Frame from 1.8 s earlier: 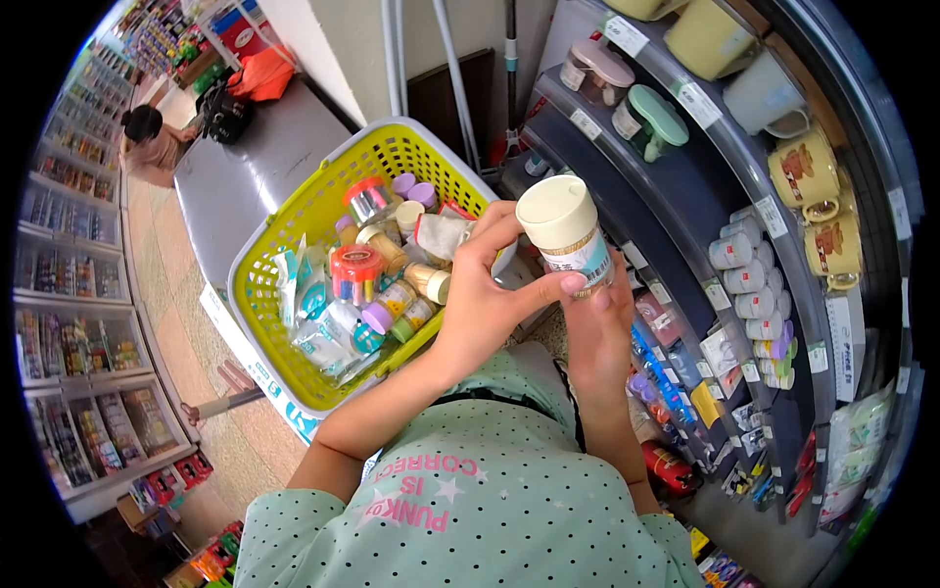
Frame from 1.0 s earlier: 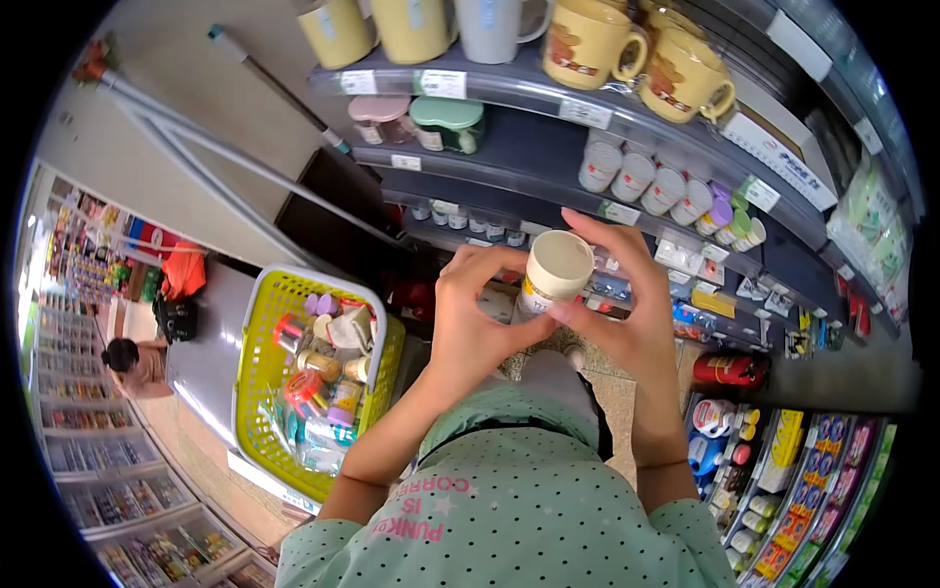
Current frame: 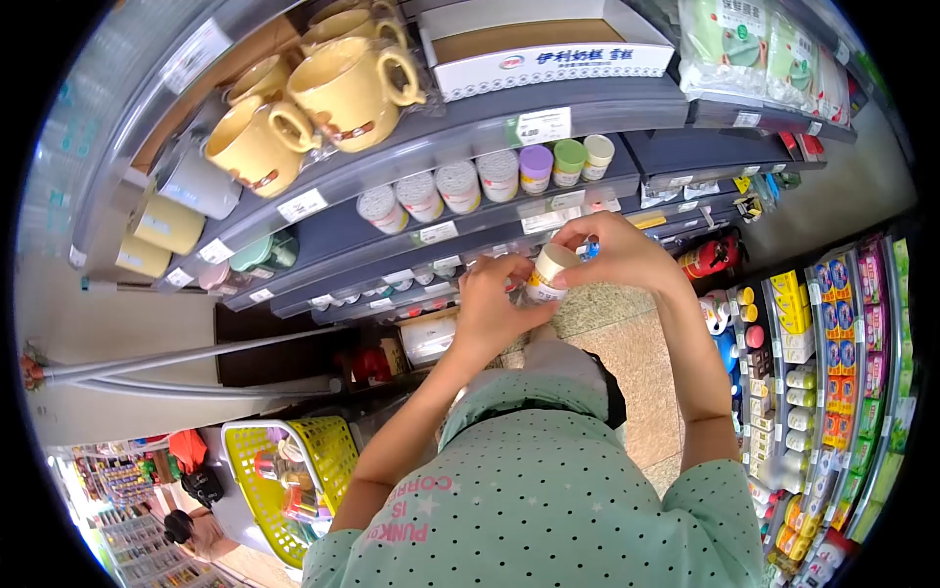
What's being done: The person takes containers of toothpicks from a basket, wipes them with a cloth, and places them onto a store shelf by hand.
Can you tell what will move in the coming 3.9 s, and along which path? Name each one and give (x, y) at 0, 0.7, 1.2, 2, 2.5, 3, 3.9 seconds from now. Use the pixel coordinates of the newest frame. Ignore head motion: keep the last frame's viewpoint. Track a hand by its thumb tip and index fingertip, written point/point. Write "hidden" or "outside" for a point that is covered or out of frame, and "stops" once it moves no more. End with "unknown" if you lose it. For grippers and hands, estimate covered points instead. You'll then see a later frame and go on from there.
toothpick container with cream lid and yellow label: (551, 272) (621, 180) (611, 167) (595, 153) (592, 156) (595, 156) (588, 160)
left hand: (552, 307)/(533, 277) (630, 264)/(622, 228) (635, 235)/(620, 194) (625, 217)/(606, 174) (619, 222)/(607, 183) (574, 184)/(579, 149) (576, 146)/(561, 125)
right hand: (558, 288)/(553, 254) (632, 195)/(628, 161) (619, 181)/(614, 147) (601, 164)/(600, 131) (598, 166)/(597, 133) (592, 163)/(600, 130) (584, 129)/(584, 118)

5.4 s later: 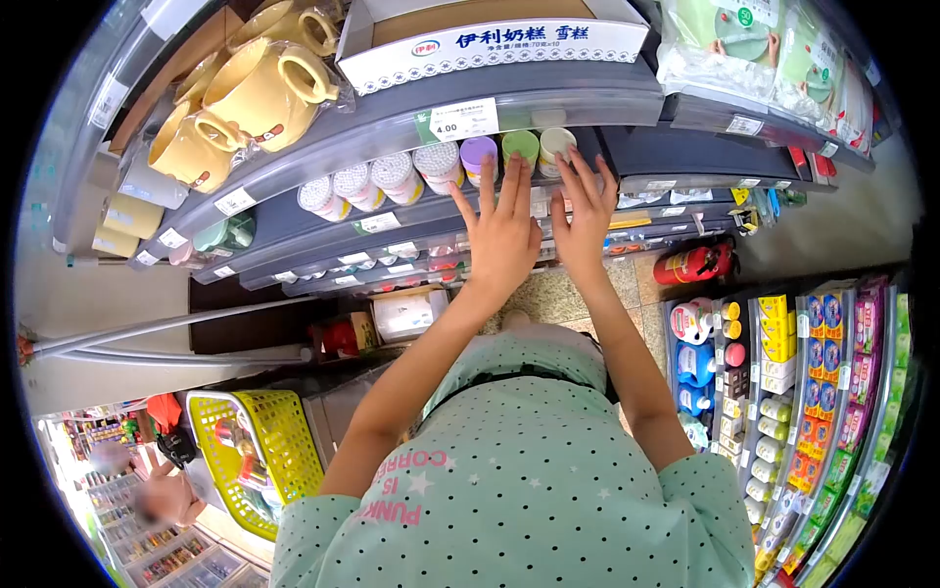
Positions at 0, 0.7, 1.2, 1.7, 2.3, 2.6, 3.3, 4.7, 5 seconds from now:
grey cloth with red trim: hidden hidden (248, 417) (248, 417) (253, 420) (238, 427) (220, 466) (243, 472) (243, 460)
toothpick container with cream lid and blue-white label: hidden hidden (265, 447) (265, 447) (265, 447) (267, 448) (260, 456) (259, 469) (271, 451)
left hand: (527, 223)/(522, 163) (413, 281)/(395, 301) (251, 373)/(248, 397) (227, 450)/(219, 452) (247, 475)/(238, 473) (254, 473)/(244, 468) (234, 465)/(223, 463) (249, 485)/(230, 483) (249, 485)/(225, 473)
right hand: (560, 193)/(557, 157) (451, 272)/(467, 281) (292, 366)/(304, 369) (230, 434)/(220, 432) (248, 414)/(246, 422) (230, 421)/(225, 424) (213, 473)/(212, 460) (247, 475)/(223, 477) (244, 462)/(228, 464)

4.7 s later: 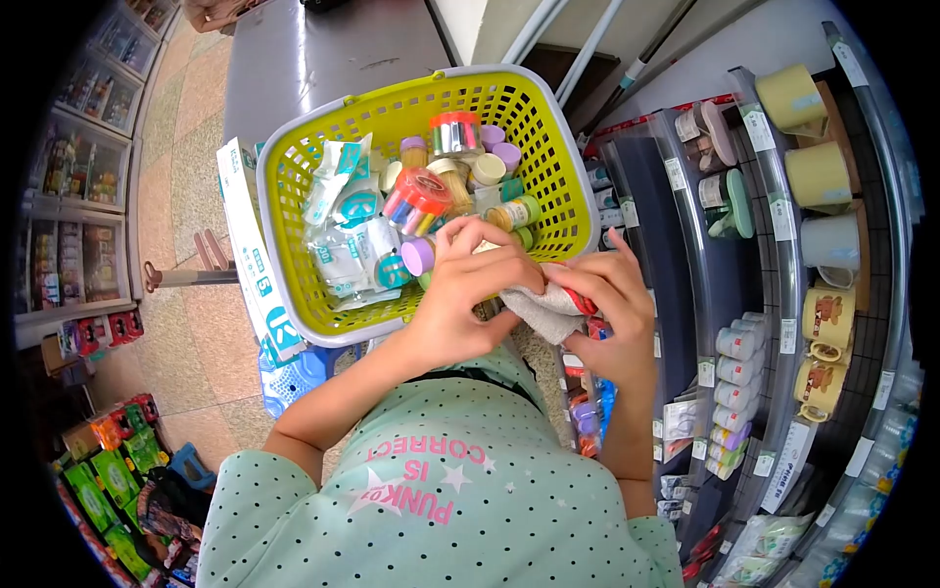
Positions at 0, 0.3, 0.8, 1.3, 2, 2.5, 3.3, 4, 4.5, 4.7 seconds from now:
grey cloth with red trim: (548, 309) (562, 301) (607, 312) (620, 316) (601, 324) (567, 320) (599, 268) (600, 270) (626, 294) (611, 293)
toothpick container with cream lid and blue-white label: (486, 272) (491, 264) (497, 256) (504, 242) (552, 276) (552, 277) (554, 276) stops
left hand: (516, 314)/(536, 293) (499, 298)/(536, 262) (468, 257)/(509, 240) (492, 260)/(520, 227) (547, 301)/(565, 252) (545, 297)/(560, 253) (547, 296)/(556, 252) stops
right hand: (548, 321)/(548, 276) (568, 311)/(574, 289) (611, 327)/(617, 300) (625, 332)/(636, 301) (603, 338)/(600, 297) (567, 344)/(563, 310) (593, 295)/(585, 272) (595, 296)/(591, 272) (616, 320)/(620, 288) (602, 319)/(599, 295)

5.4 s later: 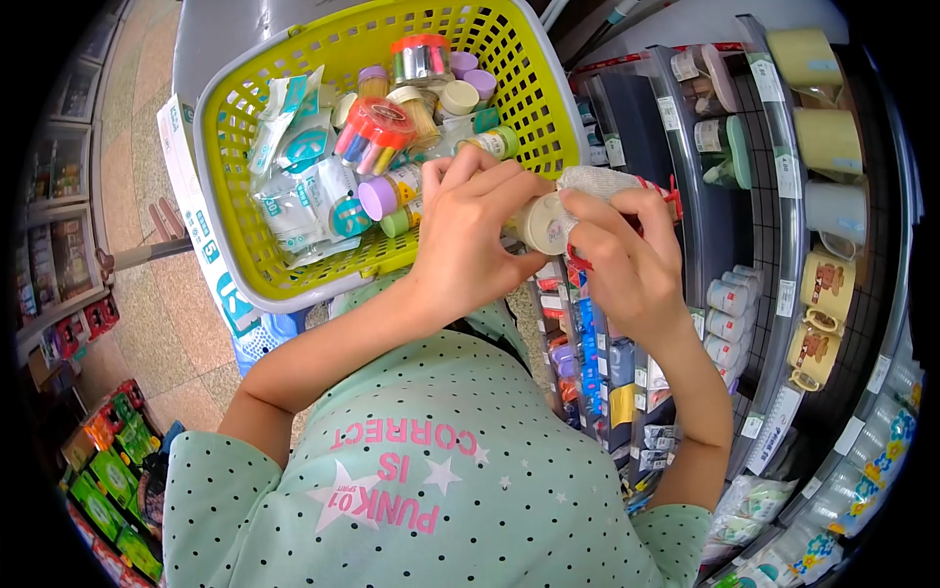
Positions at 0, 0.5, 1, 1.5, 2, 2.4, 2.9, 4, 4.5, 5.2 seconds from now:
grey cloth with red trim: (605, 194) (629, 245) (589, 207) (611, 190) (585, 235) (638, 250) (632, 227) (627, 240) (622, 193) (614, 233)
toothpick container with cream lid and blue-white label: (540, 223) (540, 212) (540, 219) (542, 217) (534, 217) (541, 216) (541, 219) (549, 228) (546, 228) (544, 204)
left hand: (528, 246)/(544, 194) (538, 241)/(538, 182) (541, 251)/(540, 188) (538, 248)/(534, 190) (535, 243)/(546, 190) (536, 249)/(544, 188) (545, 252)/(547, 192) (549, 259)/(560, 199) (547, 259)/(559, 202) (533, 247)/(555, 166)
right hand: (571, 244)/(574, 226) (618, 272)/(621, 259) (591, 233)/(577, 193) (607, 224)/(601, 198) (555, 273)/(559, 256) (628, 271)/(646, 261) (646, 250)/(629, 233) (629, 268)/(621, 259) (604, 231)/(590, 220) (609, 240)/(623, 210)

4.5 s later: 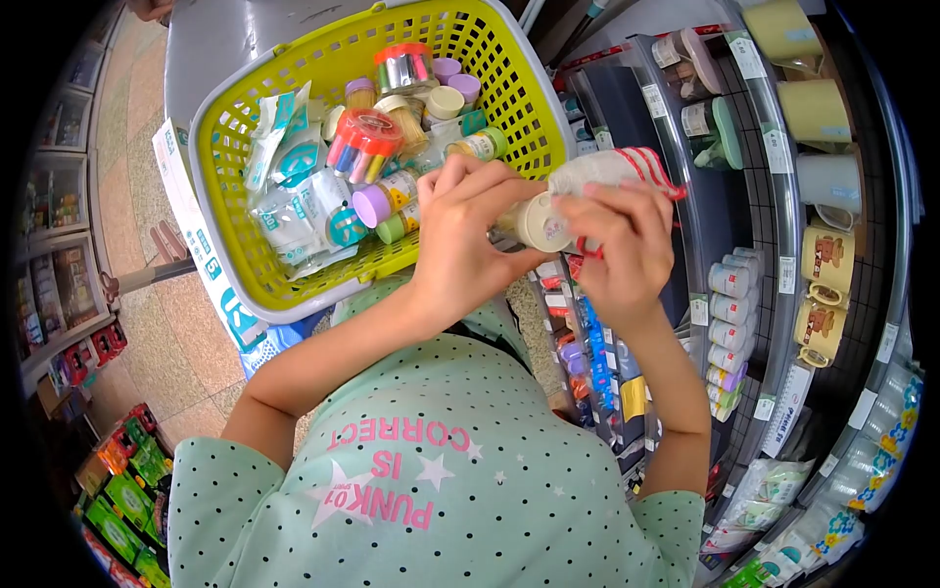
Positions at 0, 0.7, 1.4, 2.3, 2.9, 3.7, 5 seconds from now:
grey cloth with red trim: (605, 179) (602, 219) (592, 220) (609, 222) (598, 211) (567, 202) (551, 171)
toothpick container with cream lid and blue-white label: (535, 220) (531, 197) (534, 189) (535, 229) (538, 227) (518, 204) (505, 221)
left hand: (539, 251)/(545, 194) (525, 241)/(538, 158) (501, 227)/(532, 178) (511, 268)/(535, 179) (525, 269)/(532, 183) (509, 251)/(511, 157) (491, 259)/(506, 161)
right hand: (592, 218)/(575, 207) (599, 228)/(608, 195) (584, 229)/(611, 191) (605, 231)/(628, 189) (607, 224)/(597, 168) (575, 217)/(583, 174) (552, 206)/(532, 168)

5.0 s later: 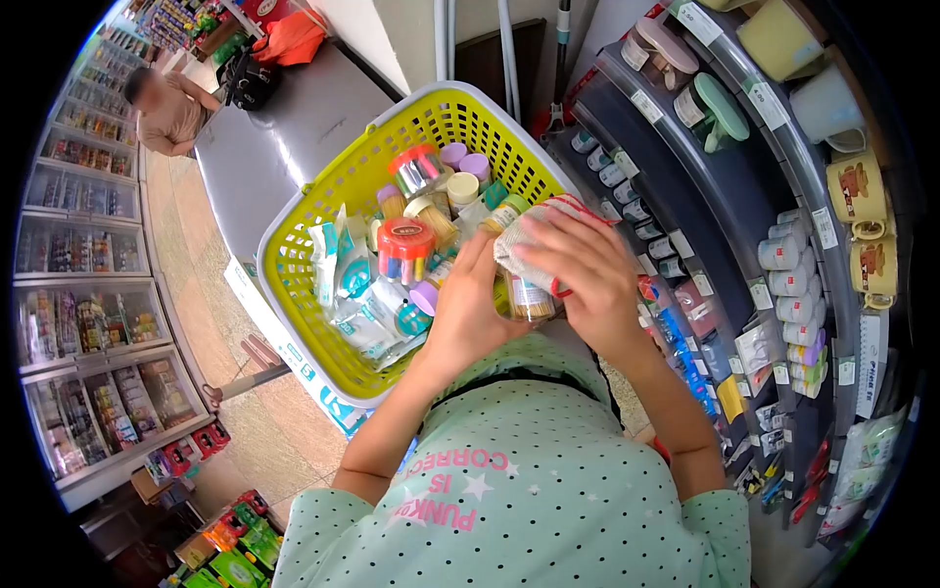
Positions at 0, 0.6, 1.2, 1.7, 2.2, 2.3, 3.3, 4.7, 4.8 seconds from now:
grey cloth with red trim: (543, 240) (580, 246) (606, 251) (617, 282) (629, 270) (627, 269) (612, 251) (589, 266) (595, 276)
toothpick container with cream lid and blue-white label: (529, 288) (528, 280) (554, 304) (517, 271) (533, 276) (533, 280) (545, 299) (536, 267) (537, 267)
left hand: (528, 322)/(512, 238) (528, 318)/(516, 246) (548, 364)/(545, 239) (489, 323)/(510, 213) (535, 327)/(524, 229) (532, 330)/(523, 235) (537, 342)/(527, 254) (537, 303)/(526, 223) (538, 302)/(526, 223)
right hand: (557, 267)/(525, 245) (590, 265)/(558, 258) (617, 283)/(578, 268) (640, 296)/(607, 278) (648, 284)/(623, 252) (646, 283)/(619, 252) (614, 275)/(583, 266) (577, 293)/(550, 271) (585, 306)/(557, 284)

